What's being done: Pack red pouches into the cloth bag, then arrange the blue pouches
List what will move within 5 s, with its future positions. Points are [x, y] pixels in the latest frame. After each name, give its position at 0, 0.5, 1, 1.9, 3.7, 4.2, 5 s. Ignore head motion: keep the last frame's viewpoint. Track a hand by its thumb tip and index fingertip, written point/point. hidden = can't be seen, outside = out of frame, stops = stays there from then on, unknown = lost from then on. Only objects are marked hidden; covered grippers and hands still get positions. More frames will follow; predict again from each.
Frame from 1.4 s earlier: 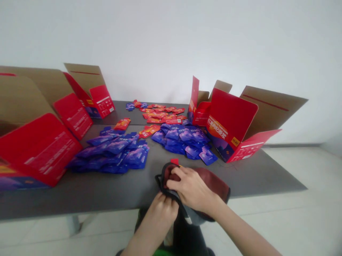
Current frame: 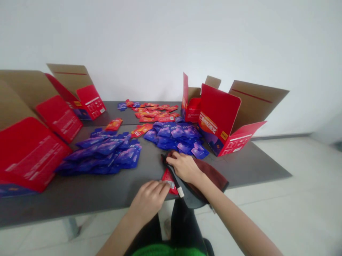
maroon and gray cloth: [196, 181] [196, 182] [195, 189] [197, 187] [194, 166] stops
red pouch: [170, 181] [172, 178] [171, 178] [158, 175] hidden [123, 124] [119, 125]
left hand: [161, 190]/[170, 187] [168, 196]/[173, 197] [168, 198]/[173, 198] [152, 188]/[157, 178] unknown
right hand: [173, 163]/[168, 163] [171, 171]/[165, 172] [172, 184]/[169, 186] [181, 161]/[177, 163] [203, 169]/[199, 165] unknown

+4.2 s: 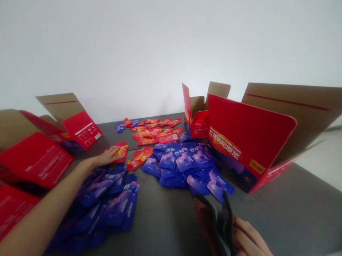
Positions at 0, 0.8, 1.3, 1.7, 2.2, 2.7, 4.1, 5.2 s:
maroon and gray cloth: [223, 237] [226, 238] outside outside outside outside outside outside
red pouch: [139, 159] [146, 153] [145, 153] [166, 208] outside outside outside outside
left hand: [121, 157]/[122, 153] [148, 161]/[147, 153] [143, 158]/[144, 152] [141, 216]/[162, 198] outside outside outside outside

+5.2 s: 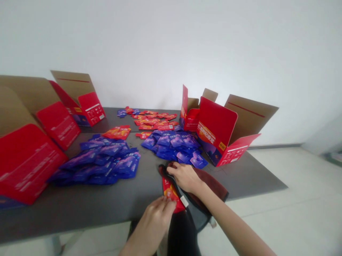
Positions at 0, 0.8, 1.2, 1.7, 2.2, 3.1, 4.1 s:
maroon and gray cloth: [196, 192] [185, 199] [188, 186] [184, 187] [185, 197] [201, 194] [190, 196]
red pouch: [172, 194] [159, 184] [161, 186] [164, 190] [165, 188] stops
left hand: [167, 208]/[176, 206] [146, 204]/[158, 198] [154, 206]/[167, 197] [161, 207]/[170, 201] [161, 209]/[169, 207] [152, 198]/[162, 186] [163, 207]/[171, 203]
right hand: [173, 172]/[170, 172] [162, 190]/[159, 191] [166, 169]/[161, 169] [161, 171]/[157, 172] [163, 183]/[159, 185] [194, 167]/[188, 169] [166, 180]/[163, 180]

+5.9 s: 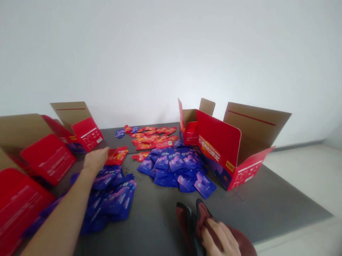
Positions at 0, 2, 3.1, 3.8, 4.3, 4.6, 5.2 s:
maroon and gray cloth: [206, 231] hidden outside outside [194, 236] outside [203, 253]
red pouch: [141, 156] [144, 155] [184, 255] [167, 242] outside [171, 242] [169, 249]
left hand: [112, 153]/[108, 151] [147, 160]/[148, 156] [162, 233]/[178, 232] outside outside outside outside

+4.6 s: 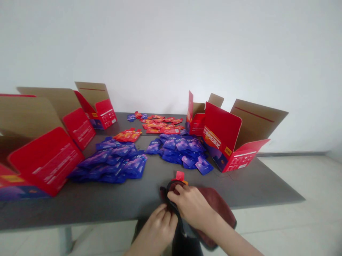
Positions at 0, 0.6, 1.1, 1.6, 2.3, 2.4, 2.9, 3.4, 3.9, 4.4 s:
maroon and gray cloth: [199, 213] [198, 201] [202, 195] [197, 195] [200, 199] [201, 191] [200, 201] [204, 192] [190, 200] [192, 205]
red pouch: [176, 193] [174, 199] [177, 200] [176, 202] [176, 195] [177, 195] [177, 195] [167, 188] [166, 186] [171, 190]
left hand: [167, 221]/[175, 213] [168, 219]/[177, 213] [171, 217]/[178, 211] [172, 217]/[179, 211] [174, 214]/[181, 211] [173, 213]/[181, 210] [174, 212]/[182, 211] [161, 203]/[156, 199] [159, 206]/[168, 202] [165, 214]/[172, 212]
right hand: [175, 199]/[172, 199] [179, 185]/[175, 185] [179, 174]/[175, 173] [173, 175]/[171, 173] [175, 183]/[176, 183] [175, 173]/[176, 173] [176, 184]/[176, 184] [198, 170]/[195, 170] [164, 185]/[163, 184] [166, 192]/[164, 191]

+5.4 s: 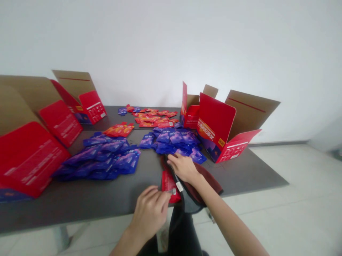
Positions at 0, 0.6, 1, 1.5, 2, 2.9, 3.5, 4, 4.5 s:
maroon and gray cloth: [192, 182] [199, 189] [200, 188] [201, 189] [203, 190] [195, 171] [191, 167] hidden hidden
red pouch: [170, 186] [159, 181] [164, 178] [152, 205] [127, 111] [119, 128] [116, 128] stops
left hand: [165, 195]/[170, 199] [148, 196]/[154, 181] [172, 198]/[170, 173] [133, 219]/[153, 206] [121, 120]/[124, 111] [124, 129]/[119, 128] [148, 123]/[148, 120] [151, 126]/[151, 123] [148, 127]/[145, 123]
right hand: [171, 161]/[170, 161] [187, 163]/[184, 163] [192, 165]/[188, 164] [192, 165]/[189, 163] [194, 166]/[190, 164] [196, 169]/[192, 163] [195, 171]/[193, 165] unknown

